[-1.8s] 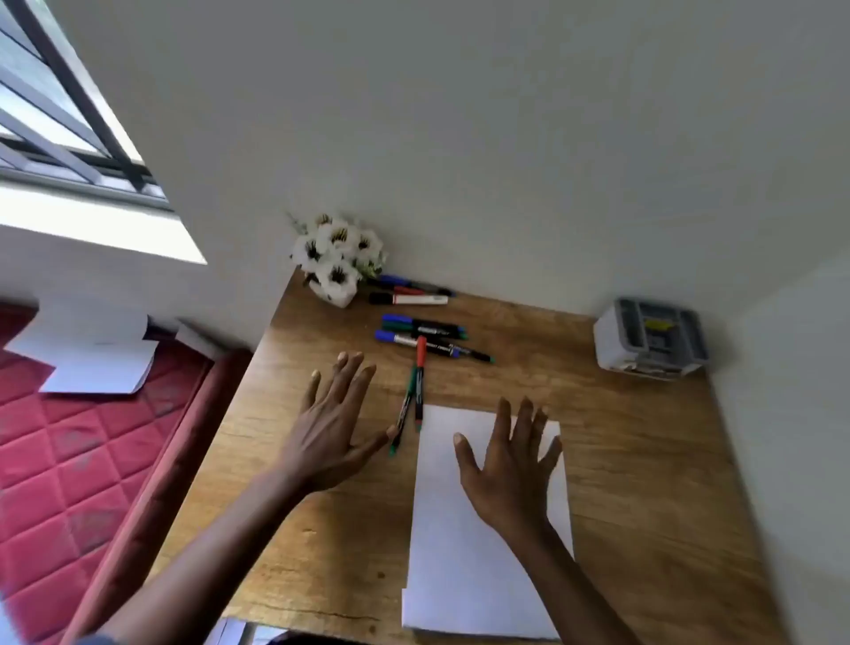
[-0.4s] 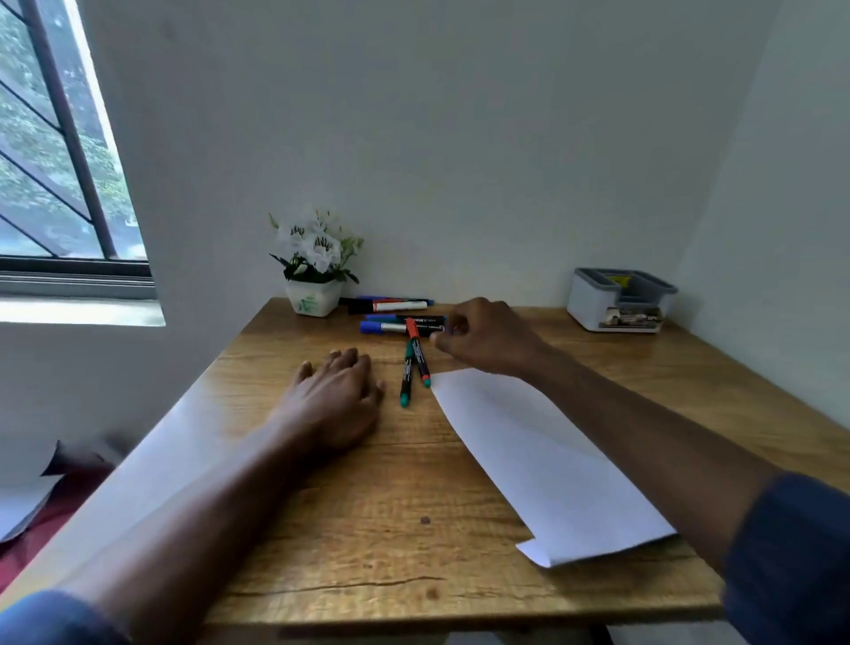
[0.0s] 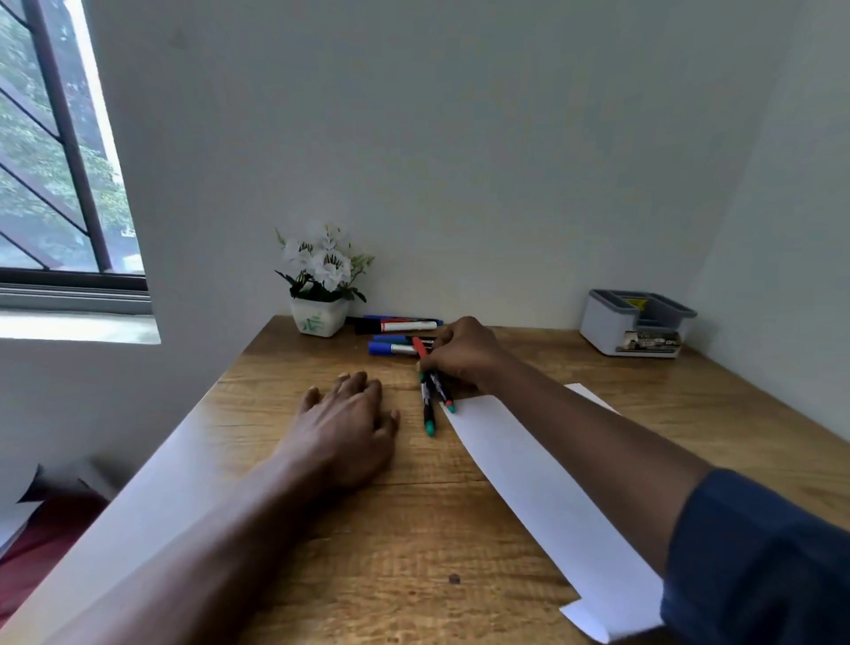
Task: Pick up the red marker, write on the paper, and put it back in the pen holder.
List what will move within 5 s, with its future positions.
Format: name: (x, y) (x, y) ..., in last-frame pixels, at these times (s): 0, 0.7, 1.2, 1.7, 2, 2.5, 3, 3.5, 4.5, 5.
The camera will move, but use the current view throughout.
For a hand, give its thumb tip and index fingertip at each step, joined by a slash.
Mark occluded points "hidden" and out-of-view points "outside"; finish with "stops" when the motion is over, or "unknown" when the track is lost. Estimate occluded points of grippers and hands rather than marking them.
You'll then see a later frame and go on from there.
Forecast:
red marker: (436, 379) (509, 362) (500, 371) (508, 366) (511, 407) (525, 404) (534, 384) (502, 391) (487, 384) (492, 380)
red marker cap: (420, 348) (478, 350) (462, 357) (394, 343) (385, 371) stops
white sheet of paper: (564, 499) (564, 499) (564, 499) (564, 499) (564, 499) (599, 476) (614, 496) (590, 472) stops
left hand: (401, 407)/(386, 374) (465, 338)/(475, 323) (457, 359)/(468, 346) (383, 336)/(386, 337) (385, 373)/(372, 373) (435, 401)/(358, 353) (439, 415)/(368, 353) (428, 418)/(369, 357) (426, 417)/(371, 362) (426, 417)/(372, 363)
right hand: (415, 369)/(433, 353) (494, 361)/(489, 356) (483, 366)/(471, 347) (495, 365)/(476, 325) (491, 371)/(472, 369) (483, 389)/(478, 410) (476, 380)/(458, 394) (445, 413)/(448, 417) (437, 410)/(443, 416) (442, 406)/(452, 417)

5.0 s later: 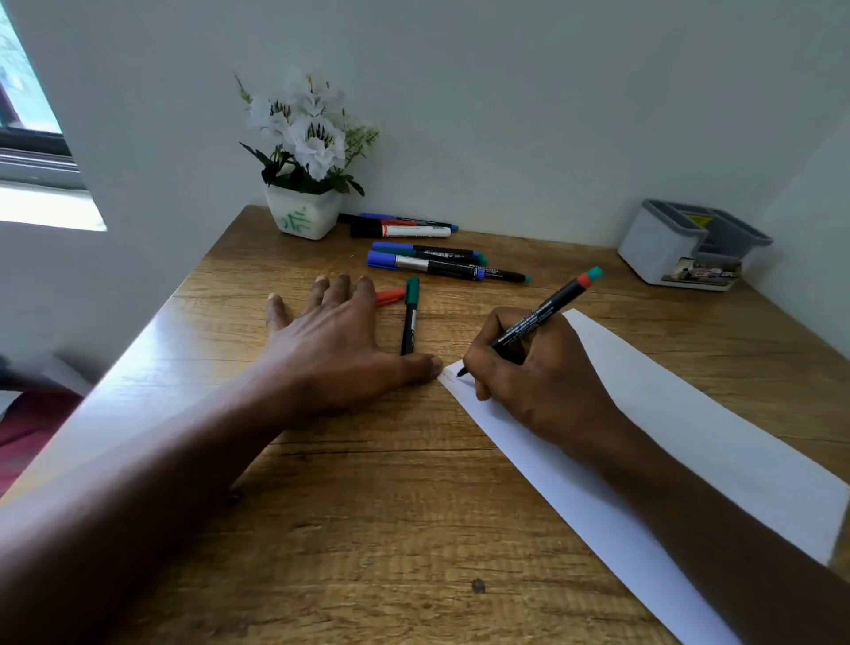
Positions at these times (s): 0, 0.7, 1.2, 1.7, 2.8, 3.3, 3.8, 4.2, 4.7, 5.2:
red marker: (531, 322) (533, 322) (539, 317) (541, 317) (546, 316) (550, 316) (584, 308) (579, 306) (586, 299) (568, 305)
red marker cap: (389, 295) (389, 295) (389, 295) (389, 295) (389, 295) (389, 295) (384, 300) (392, 287) (454, 311) (488, 316)
left hand: (441, 359)/(373, 280) (439, 359)/(377, 272) (439, 358)/(377, 270) (439, 359)/(381, 272) (439, 359)/(383, 272) (439, 358)/(381, 272) (397, 308)/(402, 274) (388, 288)/(395, 276) (433, 306)/(456, 303) (456, 317)/(473, 306)
right hand: (464, 349)/(476, 366) (465, 350)/(471, 361) (473, 343)/(480, 356) (471, 344)/(480, 356) (481, 340)/(486, 355) (486, 343)/(489, 353) (525, 301)/(496, 303) (529, 303)/(518, 301) (542, 301)/(525, 305) (504, 302)/(518, 312)

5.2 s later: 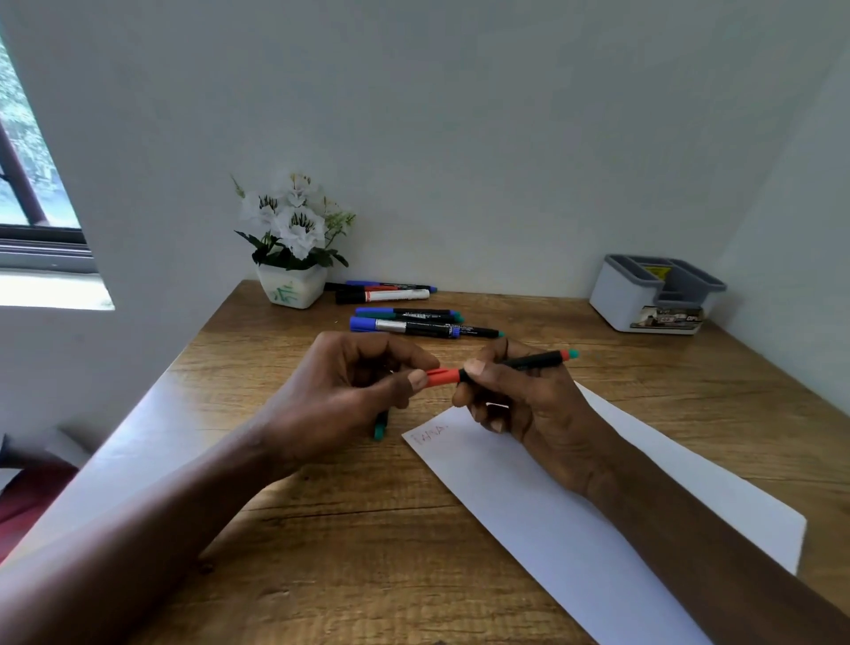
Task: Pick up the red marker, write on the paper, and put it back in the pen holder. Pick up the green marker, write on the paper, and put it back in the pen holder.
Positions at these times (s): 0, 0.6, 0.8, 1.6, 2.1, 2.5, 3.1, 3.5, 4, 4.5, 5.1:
red marker: (510, 366) (508, 363) (476, 348) (653, 212) (667, 250) (660, 271) stops
red marker cap: (442, 378) (443, 375) (435, 332) (695, 174) (681, 230) (675, 256) stops
green marker: (380, 427) (380, 427) (380, 427) (380, 427) (380, 427) (380, 427) (380, 427) (382, 369) (446, 379) (478, 418) (476, 393)
green marker cap: (390, 353) (390, 353) (390, 353) (390, 353) (390, 353) (390, 353) (390, 353) (386, 325) (428, 350) (416, 364) (406, 349)
left hand: (419, 379)/(435, 368) (429, 366)/(434, 352) (405, 367)/(382, 325) (383, 378)/(372, 333) (382, 375)/(373, 332) (382, 374)/(373, 331) (382, 377)/(373, 334) (381, 377)/(370, 335) (396, 338)/(402, 311) (401, 353)/(409, 344) (383, 338)/(387, 334)
right hand: (460, 363)/(473, 372) (470, 361)/(457, 367) (481, 340)/(452, 329) (658, 201)/(698, 155) (665, 249)/(679, 214) (671, 273)/(710, 209) (393, 351)/(400, 350) (375, 335)/(397, 320) (439, 365)/(428, 339) (428, 372)/(412, 342) (446, 369)/(420, 333)

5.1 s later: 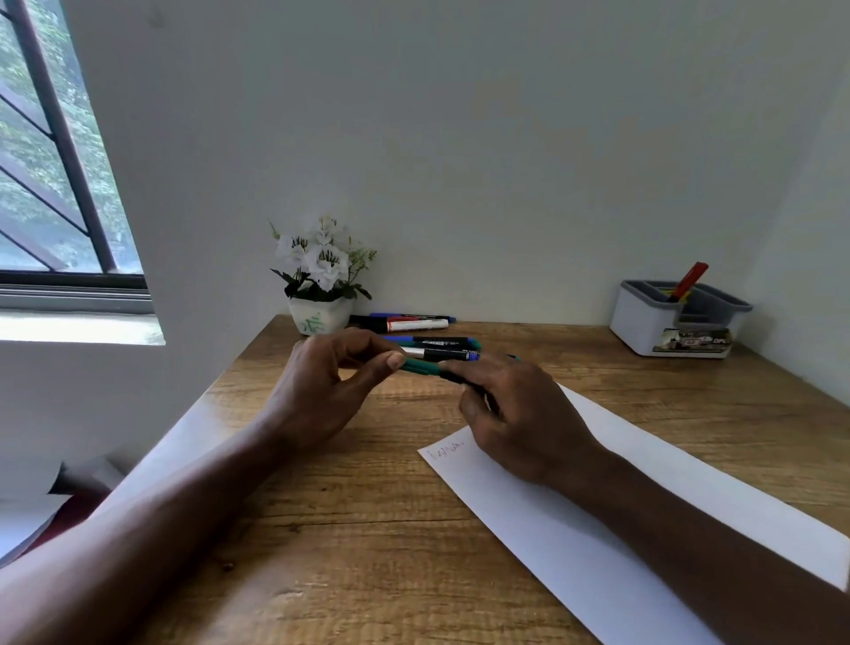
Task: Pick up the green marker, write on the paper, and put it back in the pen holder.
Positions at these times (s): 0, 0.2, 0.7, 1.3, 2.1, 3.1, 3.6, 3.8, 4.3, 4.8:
green marker: (465, 379) (485, 381) (503, 389) (532, 391) (520, 386) (526, 384) (532, 378) stops
green marker cap: (420, 367) (411, 367) (414, 397) (405, 399) stops
left hand: (397, 356)/(403, 353) (394, 359)/(395, 356) (410, 402)/(398, 389) (438, 431)/(382, 367) (439, 437)/(388, 377) stops
right hand: (458, 385)/(435, 353) (467, 373)/(447, 330) (502, 354)/(475, 347) (473, 385)/(461, 406) (472, 414)/(479, 431) (476, 414)/(487, 430) (481, 405)/(488, 423) stops

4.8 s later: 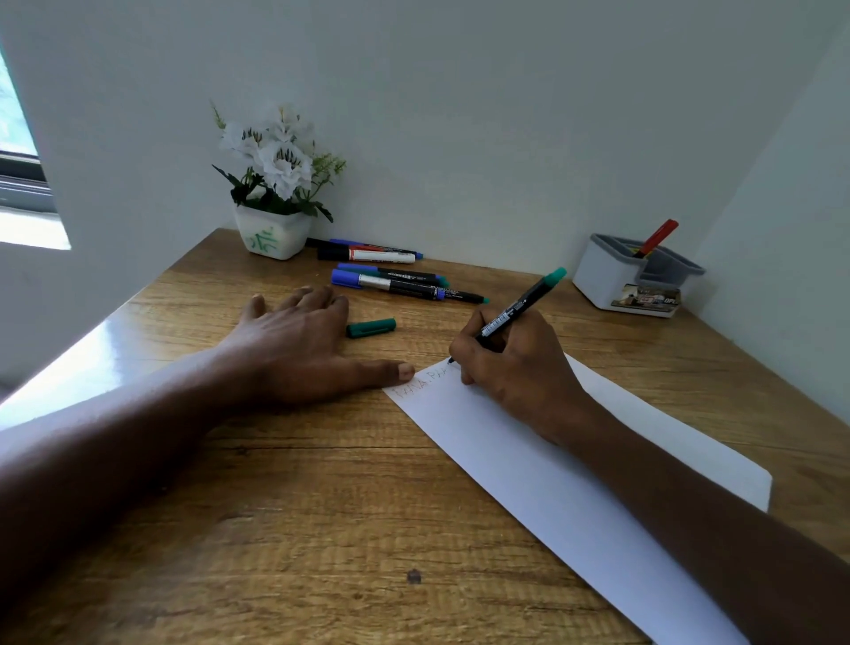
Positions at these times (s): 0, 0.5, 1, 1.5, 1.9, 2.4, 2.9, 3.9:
green marker: (510, 314) (512, 312) (518, 312) (521, 310) (541, 306) (547, 295) (534, 299) (505, 319)
green marker cap: (371, 327) (371, 327) (371, 327) (371, 327) (371, 327) (402, 296) (420, 313) (433, 334)
left hand: (405, 367)/(350, 303) (407, 366)/(350, 303) (409, 366)/(352, 306) (410, 362)/(354, 303) (401, 333)/(364, 290) (388, 305)/(392, 301) (402, 319)/(408, 315) (415, 345)/(416, 337)
right hand: (455, 336)/(464, 355) (457, 334)/(468, 356) (465, 335)/(472, 351) (467, 334)/(476, 353) (484, 317)/(471, 330) (499, 299)/(487, 295) (493, 306)/(479, 306) (448, 325)/(456, 336)

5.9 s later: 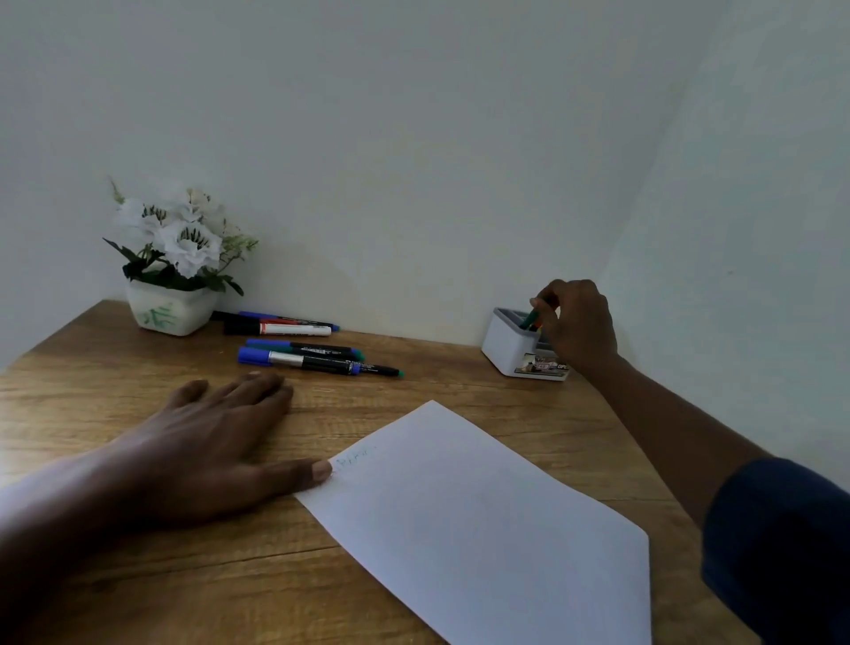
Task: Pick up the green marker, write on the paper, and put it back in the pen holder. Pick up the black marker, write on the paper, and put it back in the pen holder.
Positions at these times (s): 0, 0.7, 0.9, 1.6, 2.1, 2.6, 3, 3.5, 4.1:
black marker: (376, 370) (376, 370) (374, 374) (366, 389) (370, 410) (371, 412) (420, 394) (400, 407) (447, 407)
black marker cap: hidden hidden hidden (321, 372) (323, 404) (330, 404) (304, 387) (305, 422) (303, 424)
left hand: (324, 467)/(306, 379) (323, 465)/(297, 384) (325, 463)/(299, 383) (323, 409)/(310, 321) (336, 412)/(346, 387) (334, 408)/(347, 385) (281, 388)/(299, 362) (298, 424)/(305, 380) (325, 464)/(298, 382)
right hand: (535, 302)/(540, 303) (383, 357)/(370, 348) (372, 365)/(356, 345) (388, 409)/(366, 381) (363, 417)/(352, 405) (365, 409)/(346, 393) (407, 392)/(392, 386) (387, 405)/(371, 365) (396, 391)/(381, 412)

